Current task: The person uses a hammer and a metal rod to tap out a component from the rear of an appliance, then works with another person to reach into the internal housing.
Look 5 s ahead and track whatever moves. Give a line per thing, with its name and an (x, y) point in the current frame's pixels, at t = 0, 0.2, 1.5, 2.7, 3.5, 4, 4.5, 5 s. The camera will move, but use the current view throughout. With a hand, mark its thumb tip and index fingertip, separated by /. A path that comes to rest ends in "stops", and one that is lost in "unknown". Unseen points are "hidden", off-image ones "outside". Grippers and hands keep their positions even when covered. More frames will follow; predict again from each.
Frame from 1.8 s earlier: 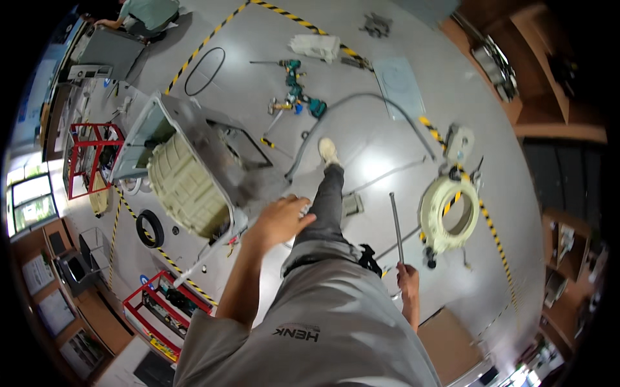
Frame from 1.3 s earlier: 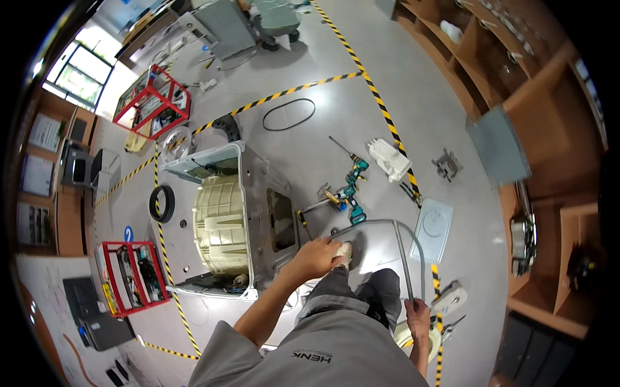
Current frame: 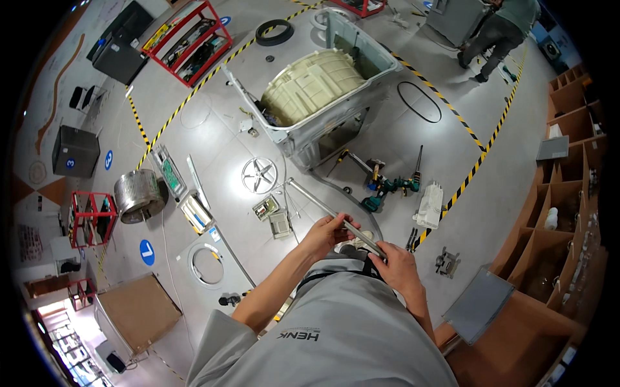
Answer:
long gray metal rod: (339, 217) (348, 232) (324, 225) (361, 208) (343, 182) (330, 173) (327, 168) (324, 165)
wooden-handled hammer: (375, 170) (375, 170) (375, 170) (375, 170) (377, 165) (373, 173) (372, 179) (365, 180)
left hand: (341, 212)/(350, 219) (330, 211)/(339, 219) (304, 205)/(308, 215) (363, 204)/(361, 200) (347, 180)/(341, 176) (333, 164)/(332, 162) (329, 159)/(327, 157) (325, 157)/(324, 155)
right hand: (373, 256)/(379, 244) (380, 258)/(387, 244) (379, 267)/(383, 262) (386, 253)/(388, 257) (373, 172)/(379, 170) (373, 171)/(372, 169) (364, 185)/(363, 181) (357, 185)/(361, 181)

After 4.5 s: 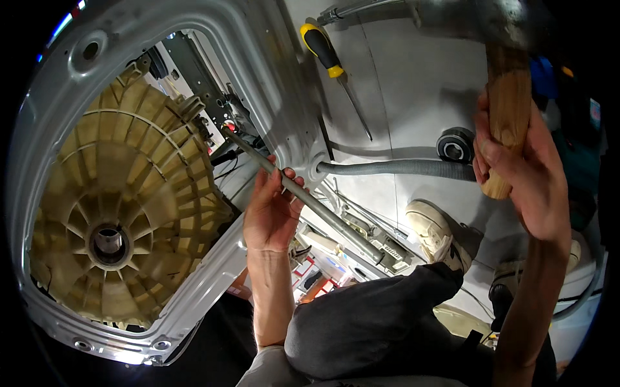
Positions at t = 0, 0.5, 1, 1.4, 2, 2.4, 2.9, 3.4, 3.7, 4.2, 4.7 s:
long gray metal rod: (300, 193) (295, 180) (297, 177) (295, 175) (308, 160) (302, 156) (302, 157) (315, 191) (304, 170) (286, 167) (289, 158)
wooden-handled hammer: (508, 73) (416, 117) (463, 162) (475, 167) (432, 261) (409, 256) (415, 250) (462, 171) (481, 145) (476, 139) (471, 142)
left hand: (269, 175)/(272, 158) (265, 171)/(266, 157) (265, 165)/(263, 155) (261, 164)/(260, 155) (263, 151)/(263, 144) (263, 149)/(262, 143) (262, 151)/(263, 146) (288, 173)/(286, 155) (276, 155)/(273, 141) (249, 148)/(253, 139) (253, 144)/(256, 137)
right hand: (485, 151)/(474, 96) (454, 168)/(467, 111) (478, 190)/(499, 156) (479, 195)/(491, 164) (410, 270)/(418, 262) (393, 262)/(401, 255) (394, 264)/(404, 254) (447, 196)/(453, 191) (460, 184)/(468, 181) (458, 185)/(467, 177) (457, 188)/(467, 180)

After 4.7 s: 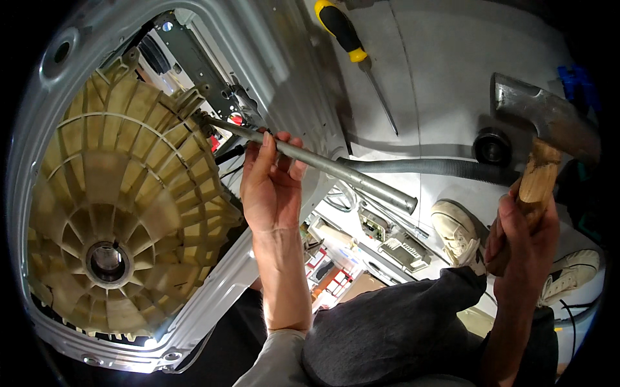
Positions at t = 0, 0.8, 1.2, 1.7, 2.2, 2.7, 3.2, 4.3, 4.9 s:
long gray metal rod: (305, 156) (311, 137) (310, 137) (317, 162) (303, 154) (305, 143) (307, 132) (310, 139) (343, 171)
wooden-handled hammer: (543, 160) (477, 231) (490, 242) (536, 173) (565, 159) (561, 190) (495, 224) (531, 197) (524, 133)
left hand: (262, 141)/(265, 132) (263, 127)/(269, 121) (262, 127)/(268, 120) (264, 142)/(273, 135) (255, 137)/(261, 131) (248, 127)/(261, 120) (247, 121)/(252, 115) (258, 127)/(259, 122) (375, 175)/(352, 151)
right hand: (503, 200)/(510, 189) (442, 259)/(454, 249) (441, 266)/(455, 251) (501, 200)/(505, 194) (536, 189)/(539, 179) (524, 220)/(536, 207) (459, 255)/(468, 247) (492, 225)/(499, 217) (517, 160)/(524, 143)

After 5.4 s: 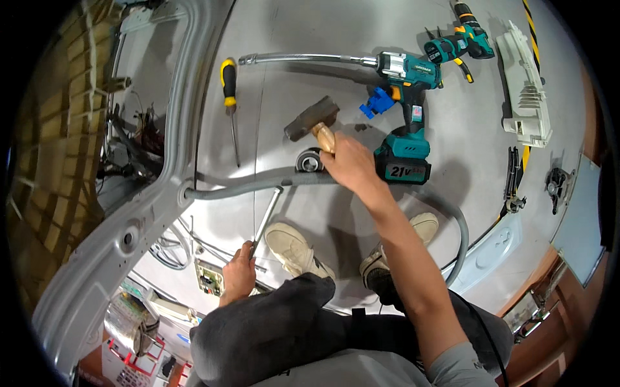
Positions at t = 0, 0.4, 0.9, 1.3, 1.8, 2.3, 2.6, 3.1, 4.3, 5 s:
chrome T-handle socket wrench: hidden hidden hidden (212, 253) (212, 253) (219, 248) (222, 243) (210, 258) (211, 122) (184, 124)
left hand: (252, 259)/(250, 244) (256, 254)/(255, 242) (255, 238)/(256, 231) (264, 233)/(259, 224) (225, 265)/(225, 266) (225, 242)/(225, 246) (236, 248)/(233, 247) (223, 263)/(219, 260) (162, 132)/(181, 120) (150, 134)/(160, 127)
right hand: (325, 152)/(339, 146) (336, 150)/(348, 136) (441, 209)/(446, 198) (430, 194)/(428, 184) (349, 188)/(338, 178) (357, 215)/(349, 202) (352, 208)/(344, 196) (334, 217)/(326, 203) (231, 122)/(223, 134) (202, 124)/(194, 134)

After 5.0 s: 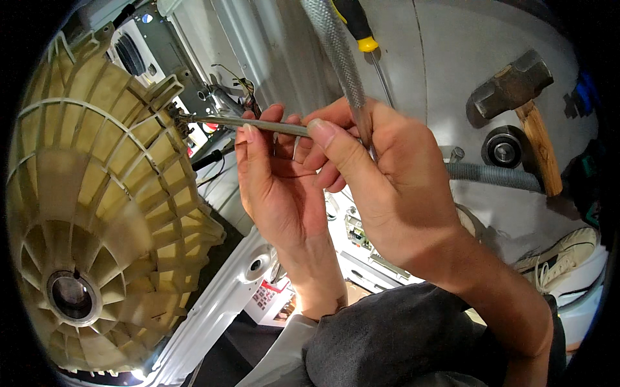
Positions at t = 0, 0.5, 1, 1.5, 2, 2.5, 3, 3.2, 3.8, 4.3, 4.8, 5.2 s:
chrome T-handle socket wrench: (289, 129) (272, 128) (265, 125) (265, 123) (258, 129) (257, 128) (261, 123) (258, 126) (264, 116) (256, 123) (257, 119) (258, 117)
left hand: (243, 139)/(256, 121) (230, 141)/(244, 119) (232, 143)/(245, 117) (232, 133)/(242, 113) (227, 129)/(238, 111) (221, 125)/(233, 112) (217, 124)/(234, 110) (217, 125)/(234, 111) (218, 122)/(224, 106) (214, 120)/(222, 108) (212, 121)/(223, 107) (212, 117)/(226, 100)
right hand: (323, 126)/(316, 135) (293, 129)/(296, 136) (286, 149)/(291, 128) (326, 100)/(334, 66) (321, 161)/(327, 140) (354, 119)/(345, 87) (333, 121)/(362, 131) (325, 137)/(341, 111) (366, 119)/(350, 82) (319, 134)/(341, 133) (304, 107)/(318, 136) (314, 100)/(332, 136)

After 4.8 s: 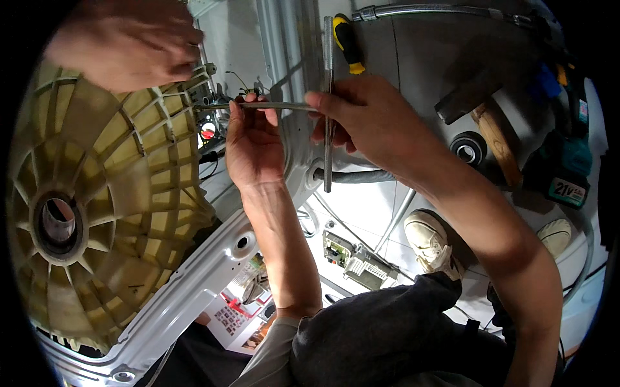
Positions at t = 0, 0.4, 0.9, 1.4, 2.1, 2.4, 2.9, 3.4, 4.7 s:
chrome T-handle socket wrench: (271, 104) (274, 101) (312, 122) (405, 149) (456, 168) (447, 175) (458, 176) (462, 197) (512, 220)
left hand: (227, 110)/(239, 99) (229, 104)/(243, 93) (264, 123)/(274, 111) (333, 160)/(356, 146) (396, 247)/(392, 223) (328, 255)/(383, 206) (307, 221)/(395, 207) (324, 192)/(383, 190) (396, 166)/(450, 190)
right hand: (310, 95)/(315, 123) (318, 90)/(325, 122) (389, 120)/(390, 150) (517, 139)/(507, 155) (492, 111)/(485, 108) (512, 119)/(507, 128) (534, 131)/(530, 142) (562, 196)/(557, 194) (579, 251)/(582, 239)

